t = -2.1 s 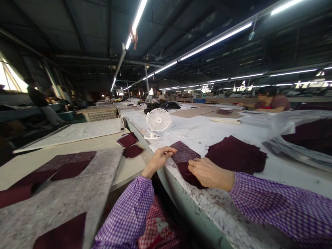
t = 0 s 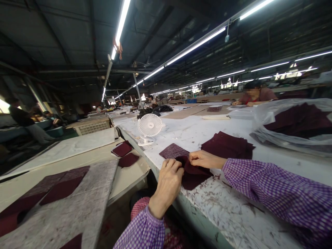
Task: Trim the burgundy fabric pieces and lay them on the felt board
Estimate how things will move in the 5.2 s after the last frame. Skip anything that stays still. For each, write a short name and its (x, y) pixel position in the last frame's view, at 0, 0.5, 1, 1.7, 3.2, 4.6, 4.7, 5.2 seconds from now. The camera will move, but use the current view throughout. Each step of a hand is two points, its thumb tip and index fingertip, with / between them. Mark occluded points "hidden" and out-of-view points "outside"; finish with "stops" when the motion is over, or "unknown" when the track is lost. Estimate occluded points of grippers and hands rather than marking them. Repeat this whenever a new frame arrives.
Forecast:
burgundy fabric piece: (193, 172) (213, 152) (201, 197) (214, 197) (216, 199) (214, 198) (214, 198) (213, 186)
left hand: (183, 172)/(183, 174) (179, 157)/(183, 159) (191, 180)/(188, 166) (197, 175)/(202, 172) (195, 176)/(201, 176) (183, 178)/(187, 181) (180, 176)/(185, 175) (188, 180)/(188, 178)
right hand: (192, 164)/(193, 165) (209, 144)/(211, 146) (205, 173)/(193, 158) (213, 168)/(207, 167) (213, 176)/(205, 176) (207, 176)/(187, 179) (205, 176)/(186, 180) (206, 169)/(207, 168)

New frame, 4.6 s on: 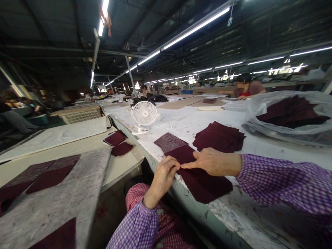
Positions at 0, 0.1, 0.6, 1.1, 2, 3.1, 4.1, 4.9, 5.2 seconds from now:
burgundy fabric piece: (205, 182) (206, 182) (205, 172) (214, 142) (217, 139) hidden hidden hidden hidden
burgundy fabric piece: hidden hidden hidden hidden (139, 142) (204, 178) stops
left hand: (178, 165)/(181, 168) (174, 163)/(179, 162) (182, 166)/(182, 165) (183, 163)/(186, 169) (137, 143)/(138, 145) (192, 159)/(196, 158) (190, 159)/(197, 161) (191, 160)/(196, 162) (187, 162)/(191, 163)
right hand: (200, 163)/(181, 166) (198, 163)/(180, 167) (200, 156)/(201, 155) (212, 133)/(208, 131) (189, 159)/(185, 153) (201, 159)/(194, 153) (201, 156)/(202, 158) (203, 153)/(195, 154) (204, 157)/(195, 161)

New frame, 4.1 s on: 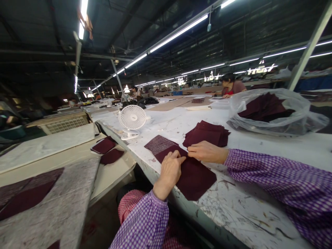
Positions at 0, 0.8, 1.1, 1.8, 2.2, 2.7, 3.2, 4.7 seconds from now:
burgundy fabric piece: (196, 178) (196, 178) (195, 178) (195, 178) (194, 175) (194, 143) (201, 142) (203, 136)
left hand: (181, 160)/(187, 160) (181, 160)/(187, 162) (178, 163)/(182, 164) (170, 167)/(173, 170) (160, 163)/(164, 161) (178, 166)/(175, 162) (170, 156)/(171, 159) (167, 166)/(171, 167)
right hand: (191, 156)/(192, 157) (192, 152)/(185, 154) (194, 157)/(186, 161) (191, 161)/(174, 165) (185, 162)/(174, 157) (197, 134)/(194, 133) (190, 136)/(190, 140) (176, 137)/(165, 161)

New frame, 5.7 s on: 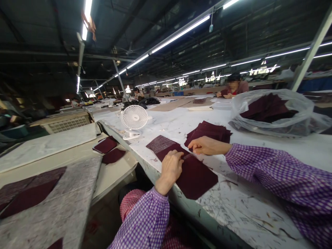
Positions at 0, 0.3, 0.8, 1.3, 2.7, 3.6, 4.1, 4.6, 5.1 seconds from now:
burgundy fabric piece: (196, 177) (197, 177) (197, 178) (195, 177) (191, 179) (204, 142) (207, 140) (207, 140) hidden
burgundy fabric piece: hidden hidden hidden hidden hidden hidden (177, 155) (139, 146) (178, 158)
left hand: (181, 160)/(186, 157) (182, 160)/(188, 160) (182, 160)/(188, 160) (183, 160)/(189, 161) (162, 162)/(165, 158) (181, 162)/(179, 161) (171, 157)/(174, 161) (133, 149)/(133, 149) (173, 166)/(177, 169)
right hand: (194, 152)/(188, 151) (195, 152)/(191, 155) (193, 154)/(193, 156) (200, 151)/(193, 152) (187, 163)/(181, 160) (199, 133)/(195, 132) (187, 136)/(184, 139) (177, 158)/(173, 154) (181, 140)/(180, 153)

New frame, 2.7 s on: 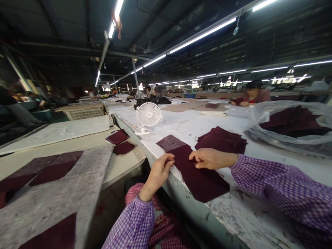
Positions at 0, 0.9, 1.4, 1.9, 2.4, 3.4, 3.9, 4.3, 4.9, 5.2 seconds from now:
burgundy fabric piece: (204, 181) (219, 147) (228, 144) (228, 144) hidden hidden hidden hidden hidden hidden
burgundy fabric piece: hidden hidden (187, 157) (151, 142) (188, 159) (202, 180) stops
left hand: (172, 161)/(174, 157) (190, 164)/(188, 162) (180, 157)/(183, 162) (145, 144)/(145, 144) (183, 166)/(186, 169) (194, 161)/(195, 155) (193, 161)/(197, 160) (193, 161)/(197, 162) (193, 162)/(196, 163) (182, 164)/(185, 166)
right hand: (196, 166)/(190, 162) (212, 137)/(207, 136) (200, 139)/(196, 142) (187, 159)/(183, 154) (193, 142)/(190, 155) (201, 162)/(193, 156) (205, 156)/(202, 158) (203, 157)/(201, 159) (203, 161)/(197, 163) (206, 163)/(195, 164)

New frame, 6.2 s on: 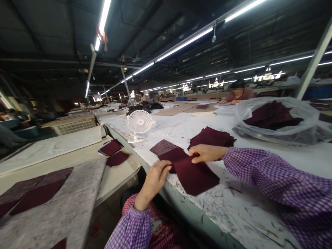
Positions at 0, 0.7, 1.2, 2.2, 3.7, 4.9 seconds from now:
burgundy fabric piece: (196, 174) (207, 148) (210, 141) hidden hidden hidden
burgundy fabric piece: hidden (179, 157) (134, 151) (192, 179) stops
left hand: (170, 167)/(172, 165) (172, 158)/(174, 161) (128, 153)/(126, 152) (183, 161)/(184, 155) (183, 164)/(190, 166) (168, 168)/(172, 170)
right hand: (194, 160)/(192, 159) (196, 140)/(193, 142) (177, 161)/(174, 156) (195, 164)/(186, 156) (198, 156)/(195, 159) (189, 163)/(174, 164)

